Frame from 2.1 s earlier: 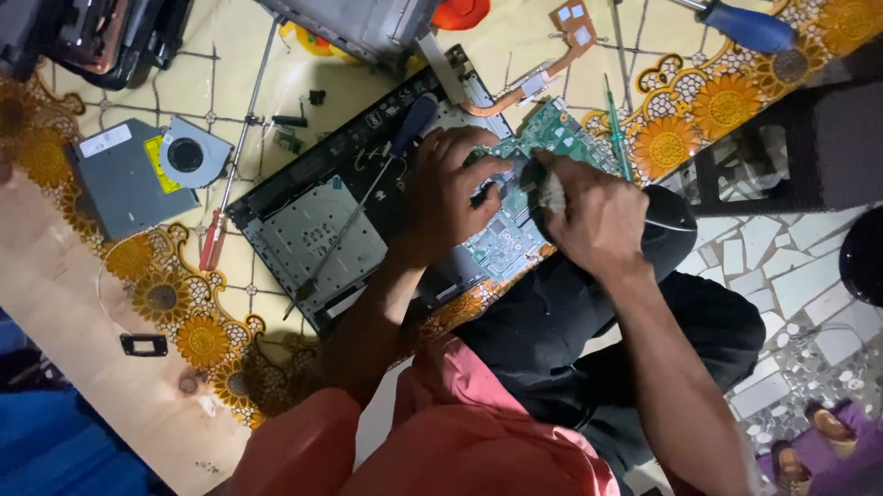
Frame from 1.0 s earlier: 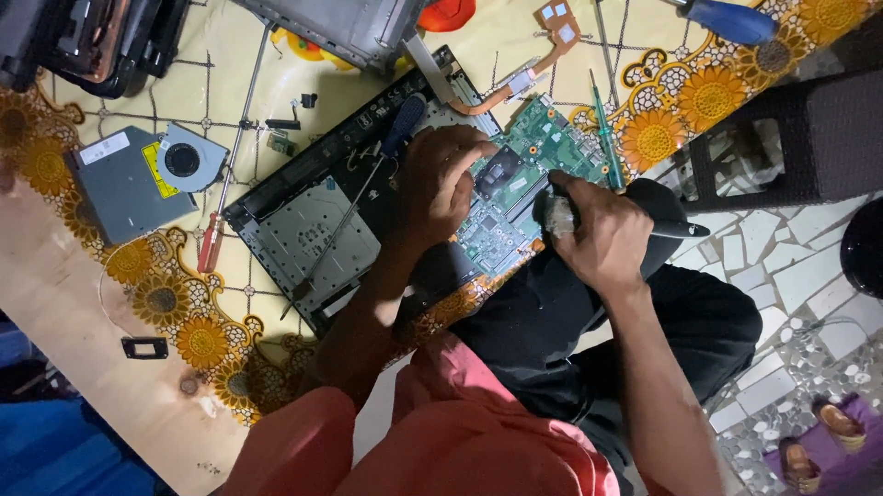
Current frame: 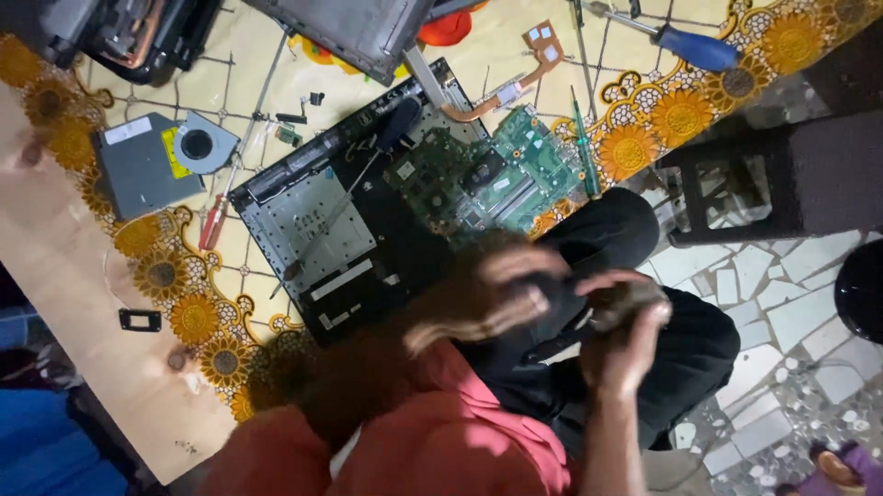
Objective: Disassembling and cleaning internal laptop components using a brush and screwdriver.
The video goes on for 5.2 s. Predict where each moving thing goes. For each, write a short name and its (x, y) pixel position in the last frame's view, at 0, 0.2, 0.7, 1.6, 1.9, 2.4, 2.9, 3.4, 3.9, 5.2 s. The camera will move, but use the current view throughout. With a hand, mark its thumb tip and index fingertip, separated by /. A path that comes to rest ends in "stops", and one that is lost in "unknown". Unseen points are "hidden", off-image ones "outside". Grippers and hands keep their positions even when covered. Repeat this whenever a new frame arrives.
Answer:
small cleaning brush with black handle: (607, 314) (645, 351) (444, 232) (428, 260) (428, 260) hidden hidden hidden hidden hidden
copper heatsink with heat pipe: (505, 94) (505, 94) (505, 94) (516, 91) (516, 59) (638, 196) (651, 259) (645, 259) (649, 260) (655, 263)
thin green screwdriver: (582, 145) (582, 145) (582, 145) (582, 145) (582, 145) (651, 139) (744, 132) (673, 282) (674, 283) (689, 273)
left hand: (538, 294)/(561, 255) (598, 362)/(620, 338) (438, 255)/(435, 239) (507, 102)/(492, 92) (499, 86)/(481, 79) (638, 228)/(623, 188) (642, 276)/(634, 265) (635, 275)/(625, 265) (637, 277)/(628, 266) (643, 277)/(632, 265)
right hand: (672, 312)/(611, 279) (717, 338)/(668, 306) (532, 309)/(538, 302) (568, 324)/(561, 316) (631, 198)/(634, 192) (608, 147)/(602, 150) (766, 143)/(742, 128) (674, 296)/(666, 270) (683, 295)/(672, 292) (694, 284)/(684, 280)

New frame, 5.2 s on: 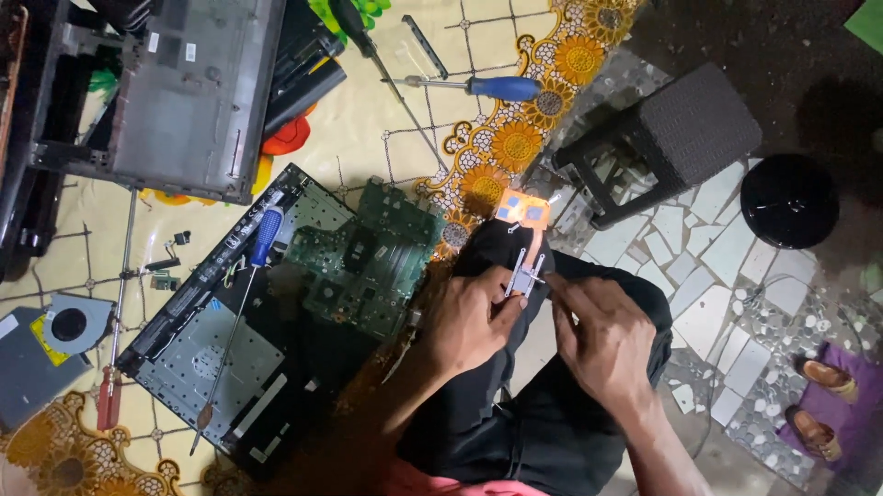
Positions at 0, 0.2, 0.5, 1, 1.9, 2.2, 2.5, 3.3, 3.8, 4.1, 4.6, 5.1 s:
copper heatsink with heat pipe: (523, 281) (523, 282) (522, 282) (521, 283) (522, 280) (522, 282) (520, 281) (510, 283) (472, 295) (388, 264) (367, 251) (355, 253)
thin green screwdriver: (549, 282) (545, 283) (546, 288) (548, 284) (552, 288) (549, 287) (549, 285) (540, 291) (505, 295) (466, 295) (400, 240) (392, 247)
left hand: (519, 297)/(509, 288) (518, 297)/(508, 289) (523, 297)/(510, 288) (520, 297)/(509, 291) (520, 297)/(511, 289) (521, 296)/(513, 287) (519, 296)/(509, 286) (510, 296)/(503, 291) (472, 310)/(465, 304) (393, 281)/(383, 284) (374, 268)/(360, 250) (362, 267)/(346, 243)
right hand: (554, 292)/(548, 290) (553, 294)/(547, 291) (556, 303)/(546, 286) (560, 302)/(560, 296) (558, 304)/(552, 287) (557, 303)/(551, 283) (554, 298)/(550, 281) (536, 298)/(542, 301) (508, 300)/(495, 288) (460, 303)/(459, 298) (383, 244)/(393, 236) (375, 249)/(386, 247)

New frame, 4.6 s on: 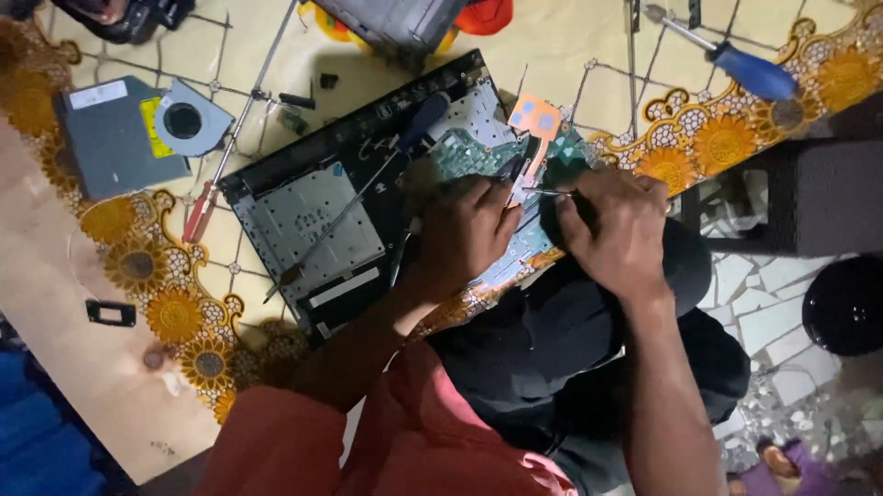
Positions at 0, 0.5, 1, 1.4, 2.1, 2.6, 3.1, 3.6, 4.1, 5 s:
thin green screwdriver: (568, 196) (554, 198) (548, 196) (553, 194) (554, 201) (549, 190) (549, 189) (549, 187) (547, 195) (562, 130)
left hand: (521, 210)/(513, 184) (520, 207)/(515, 173) (522, 207)/(518, 172) (523, 209)/(515, 173) (524, 209)/(518, 175) (524, 211)/(517, 173) (523, 212)/(514, 175) (522, 210)/(508, 181) (524, 210)/(507, 173) (526, 202)/(521, 156)
right hand: (558, 194)/(567, 189) (544, 194)/(551, 196) (546, 194)/(555, 193) (549, 199)/(556, 197) (551, 206)/(562, 203) (549, 191)/(559, 194) (548, 195)/(556, 197) (551, 191)/(559, 197) (547, 197)/(551, 201) (563, 131)/(589, 135)

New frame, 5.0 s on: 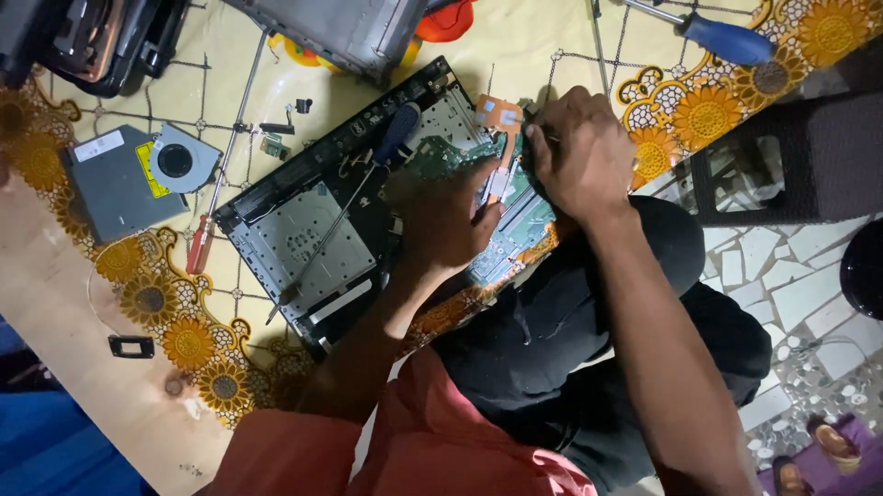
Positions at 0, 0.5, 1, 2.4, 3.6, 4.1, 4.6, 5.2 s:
thin green screwdriver: (534, 125) (536, 122) (532, 124) (538, 120) (645, 126) (555, 147) (563, 170) (557, 184)
left hand: (505, 200)/(494, 156) (504, 201)/(493, 155) (506, 203)/(495, 157) (505, 201)/(497, 155) (504, 206)/(498, 173) (340, 219)/(336, 207) (313, 234)/(304, 224) (342, 227)/(327, 229)
right hand: (535, 125)/(561, 127) (533, 122)/(558, 138) (528, 120)/(548, 153) (539, 113)/(552, 124) (661, 128)/(647, 129) (565, 161)/(558, 165) (571, 180)/(565, 182) (571, 192)/(562, 184)

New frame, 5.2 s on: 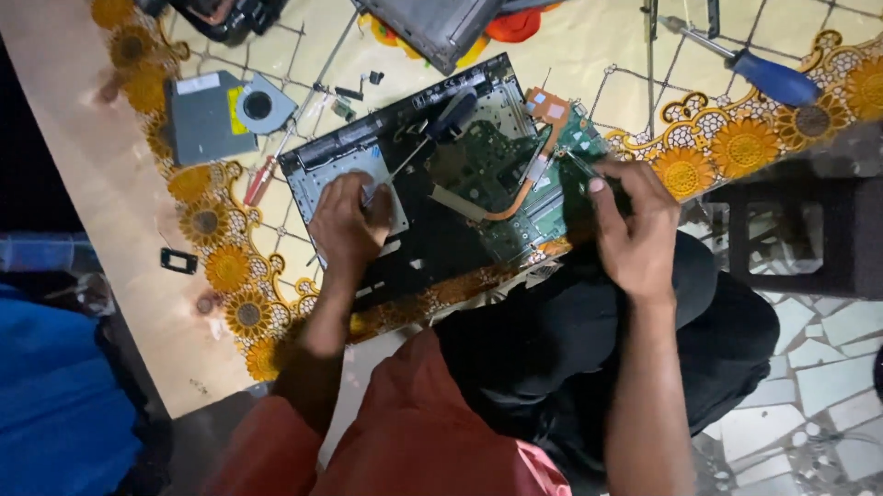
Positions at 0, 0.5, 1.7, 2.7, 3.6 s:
thin green screwdriver: (586, 168) (593, 143) (636, 114) (646, 113) (623, 115)
left hand: (385, 186)/(372, 185) (382, 181)/(371, 195) (384, 177)/(370, 182) (381, 182)/(365, 158) (384, 184)/(365, 163)
right hand: (598, 177)/(591, 169) (604, 158)/(594, 162) (645, 123)/(637, 147) (655, 120)/(665, 156) (631, 123)/(632, 150)

